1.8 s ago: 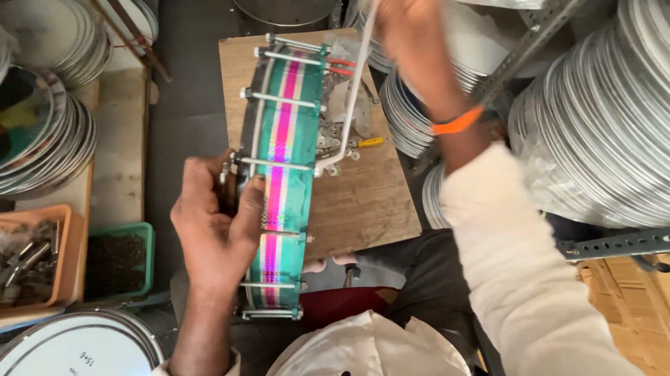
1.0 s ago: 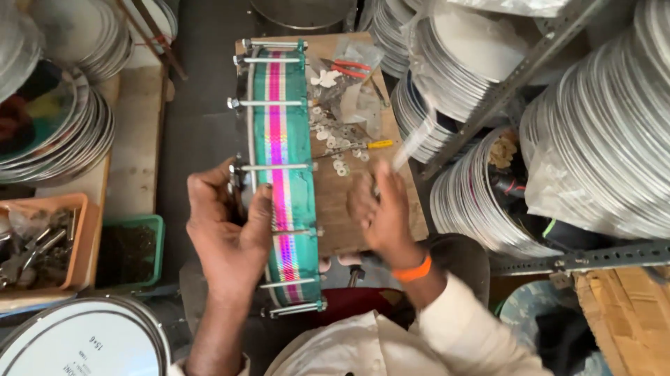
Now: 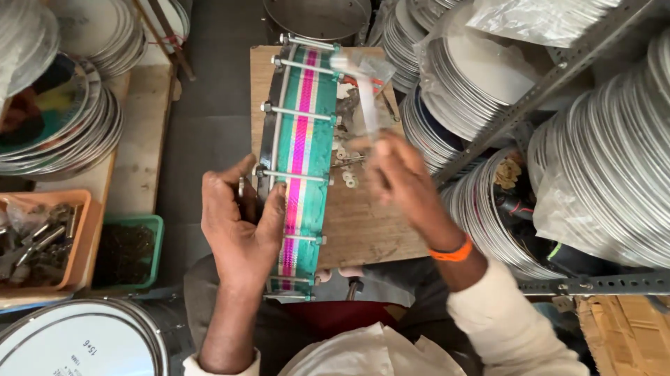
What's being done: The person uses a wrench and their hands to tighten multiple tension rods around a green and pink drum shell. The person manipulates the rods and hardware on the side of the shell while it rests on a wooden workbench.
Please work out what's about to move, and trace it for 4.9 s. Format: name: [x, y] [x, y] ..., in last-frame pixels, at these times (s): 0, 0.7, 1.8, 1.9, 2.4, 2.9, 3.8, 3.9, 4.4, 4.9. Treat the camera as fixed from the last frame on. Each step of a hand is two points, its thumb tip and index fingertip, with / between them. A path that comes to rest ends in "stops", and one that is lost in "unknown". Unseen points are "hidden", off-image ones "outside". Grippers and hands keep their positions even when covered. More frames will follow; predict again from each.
green and pink drum: [299, 167] [294, 162] [295, 161] [301, 160] [301, 167] [300, 154] [304, 165] [311, 159] [298, 177] [302, 174]
long offset ring wrench: [370, 120] [411, 135] [361, 228] [374, 237] [412, 88] [363, 217] [352, 187] [348, 213] [403, 202] [363, 101]
small steel spanner: [243, 188] [232, 197] [258, 187] [264, 187] [256, 204] [252, 203] [254, 221] [257, 212] [261, 239] [269, 273]
left hand: [282, 185]/[254, 163] [277, 185]/[249, 170] [283, 184]/[260, 165] [288, 184]/[266, 164] [287, 194]/[262, 172] [283, 192]/[258, 172] [286, 207]/[263, 184] [290, 201]/[266, 180] [283, 233]/[253, 211] [290, 250]/[258, 229]
right hand: [380, 148]/[357, 153] [423, 115]/[417, 118] [353, 276]/[354, 250] [369, 299]/[388, 291] [468, 9]/[472, 16] [364, 265]/[352, 271] [351, 169]/[344, 157] [343, 228]/[339, 230] [376, 206]/[371, 230] [328, 135]/[326, 148]

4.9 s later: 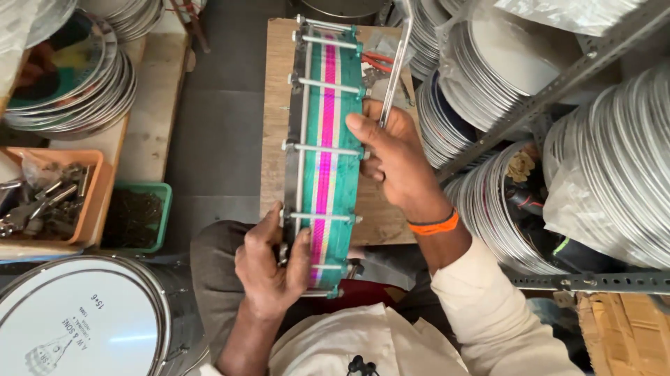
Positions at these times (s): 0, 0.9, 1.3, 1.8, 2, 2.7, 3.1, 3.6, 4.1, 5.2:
green and pink drum: [325, 155] [324, 132] [322, 133] [328, 134] [328, 143] [327, 132] [322, 133] [329, 131] [321, 132] [324, 167]
long offset ring wrench: [394, 84] [433, 156] [442, 119] [406, 99] [377, 155] [434, 206] [388, 100] [387, 225] [444, 97] [434, 187]
small steel spanner: [284, 251] [280, 173] [276, 179] [280, 183] [284, 185] [282, 180] [281, 180] [290, 180] [285, 187] [283, 273]
left hand: [305, 229]/[276, 206] [298, 162]/[280, 134] [297, 163]/[279, 136] [302, 167]/[284, 138] [304, 169]/[285, 139] [304, 163]/[282, 135] [301, 164]/[279, 135] [311, 163]/[287, 136] [306, 168]/[283, 140] [300, 249]/[276, 224]
right hand: [355, 116]/[350, 130] [449, 161]/[438, 151] [471, 105]/[456, 103] [414, 95]/[422, 56] [377, 153]/[371, 137] [483, 241]/[486, 222] [408, 50]/[404, 61] [373, 285]/[382, 284] [526, 52]/[532, 37] [415, 208]/[400, 218]

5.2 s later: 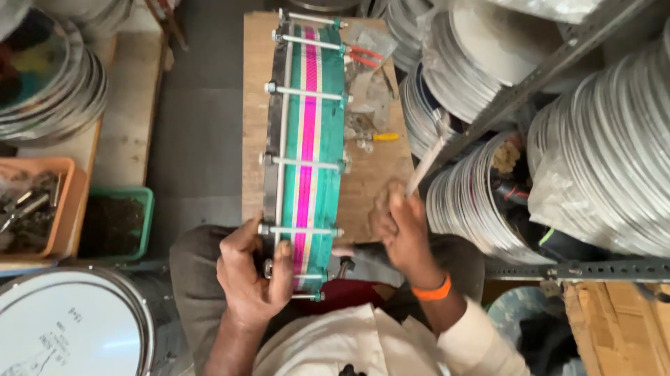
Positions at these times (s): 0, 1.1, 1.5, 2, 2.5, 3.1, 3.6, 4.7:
green and pink drum: [306, 155] [299, 122] [283, 124] [290, 120] [296, 120] [300, 115] [283, 120] [303, 123]
long offset ring wrench: [421, 170] [350, 49] [372, 88] [418, 133] [411, 103] [344, 159] [344, 160] [350, 191]
small steel spanner: [268, 265] [231, 218] [236, 178] [240, 176] [243, 188] [245, 135] [146, 63] [236, 61]
left hand: [284, 240]/[258, 216] [259, 192]/[234, 159] [266, 146]/[237, 110] [274, 142]/[243, 123] [268, 156]/[245, 136] [277, 114]/[257, 99] [82, 31]/[169, 62] [213, 3]/[248, 71]
right hand: [402, 193]/[387, 204] [319, 89]/[306, 84] [380, 110]/[353, 119] [438, 123]/[422, 117] [420, 80]/[434, 63] [348, 172]/[342, 181] [347, 181]/[331, 197] [334, 232]/[337, 209]

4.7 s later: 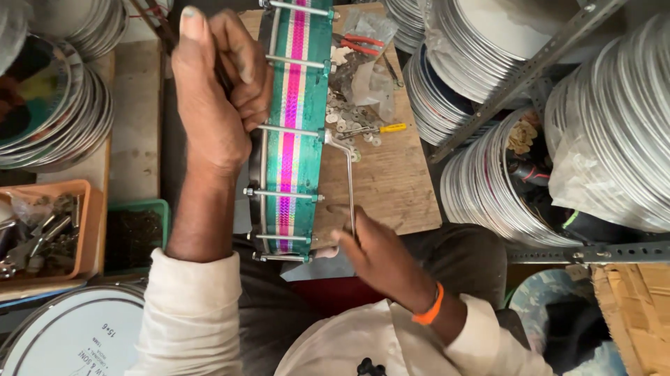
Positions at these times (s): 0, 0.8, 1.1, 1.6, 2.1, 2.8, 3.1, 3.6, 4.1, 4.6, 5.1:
green and pink drum: [291, 127] [280, 136] [280, 120] [284, 127] [277, 131] [286, 122] [281, 119] [282, 135] [286, 163] [286, 151] [278, 145]
long offset ring wrench: [351, 193] [391, 73] [351, 67] [339, 203] [387, 66] [340, 200] [339, 207] [399, 176] [357, 170] [344, 94] [396, 152]
small steel spanner: [222, 75] [205, 50] [203, 41] [189, 42] [203, 49] [206, 46] [200, 39] [193, 69] [221, 227] [242, 146] [226, 155]
left hand: [193, 24]/[236, 83] [223, 35]/[246, 77] [221, 33]/[234, 86] [204, 34]/[225, 94] [227, 39]/[238, 92] [226, 31]/[246, 86] [222, 28]/[241, 74] [207, 56]/[221, 104] [264, 223]/[236, 192] [270, 151]/[242, 136] [257, 157]/[228, 147]
right hand: [338, 234]/[340, 211] [473, 17]/[474, 34] outside/[365, 15] [332, 260]/[344, 265] [426, 84]/[448, 110] [343, 227]/[341, 250] [351, 261]/[348, 296] [388, 195]/[375, 214] [319, 226]/[314, 195] [309, 150]/[300, 112] [428, 142]/[411, 137]

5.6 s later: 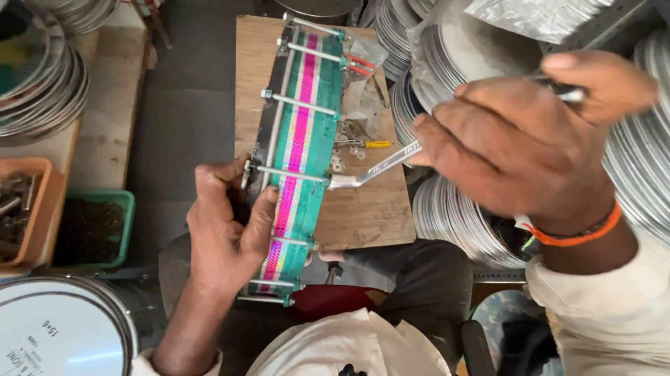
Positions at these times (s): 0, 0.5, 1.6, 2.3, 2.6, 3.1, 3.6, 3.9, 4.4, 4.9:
green and pink drum: [295, 162] [295, 165] [304, 150] [311, 152] [305, 155] [303, 156] [300, 155] [294, 156] [312, 169] [313, 178]
long offset ring wrench: [414, 148] [348, 167] [432, 80] [378, 246] [427, 198] [347, 188] [348, 222] [379, 188] [389, 115] [366, 108]
small steel spanner: [246, 175] [249, 183] [272, 181] [272, 185] [264, 200] [258, 193] [250, 191] [246, 193] [264, 245] [263, 276]
left hand: [272, 191]/[242, 170] [274, 195]/[246, 162] [295, 192]/[265, 159] [292, 188]/[266, 158] [286, 201]/[260, 172] [280, 200]/[255, 173] [280, 198]/[252, 165] [279, 198]/[249, 168] [292, 246]/[269, 228] [289, 272]/[267, 253]
right hand: [425, 130]/[414, 126] [340, 170]/[329, 140] outside [375, 329]/[387, 317] [488, 174]/[491, 169] [341, 165]/[334, 174] [364, 226]/[347, 252] [377, 204]/[359, 222] [377, 134]/[346, 144] [355, 132]/[333, 144]

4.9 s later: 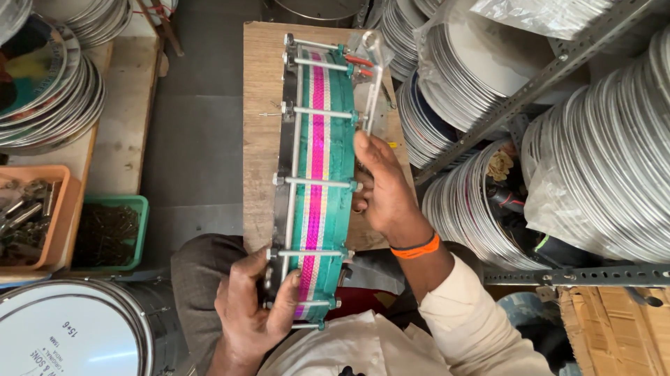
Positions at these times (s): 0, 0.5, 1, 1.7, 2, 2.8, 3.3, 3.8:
green and pink drum: [317, 180] [299, 138] [309, 138] [297, 149] [299, 151] [310, 136] [299, 133] [307, 142]
long offset ring wrench: [370, 110] [345, 76] [350, 84] [409, 178] [409, 158] [350, 145] [408, 189] [347, 183]
small steel spanner: [268, 277] [268, 260] [265, 203] [239, 206] [241, 208] [267, 137] [257, 157] [261, 211]
left hand: [294, 273]/[272, 254] [293, 250]/[267, 236] [288, 199]/[254, 166] [278, 185]/[251, 168] [280, 190]/[252, 173] [287, 138]/[264, 114] [282, 156]/[258, 137] [289, 195]/[265, 177]
right hand: [359, 134]/[337, 146] [319, 129]/[311, 134] [331, 129]/[320, 130] [431, 171]/[418, 159] [418, 140]/[420, 139] [338, 178]/[330, 160] [420, 217]/[423, 205] [342, 164]/[331, 179]

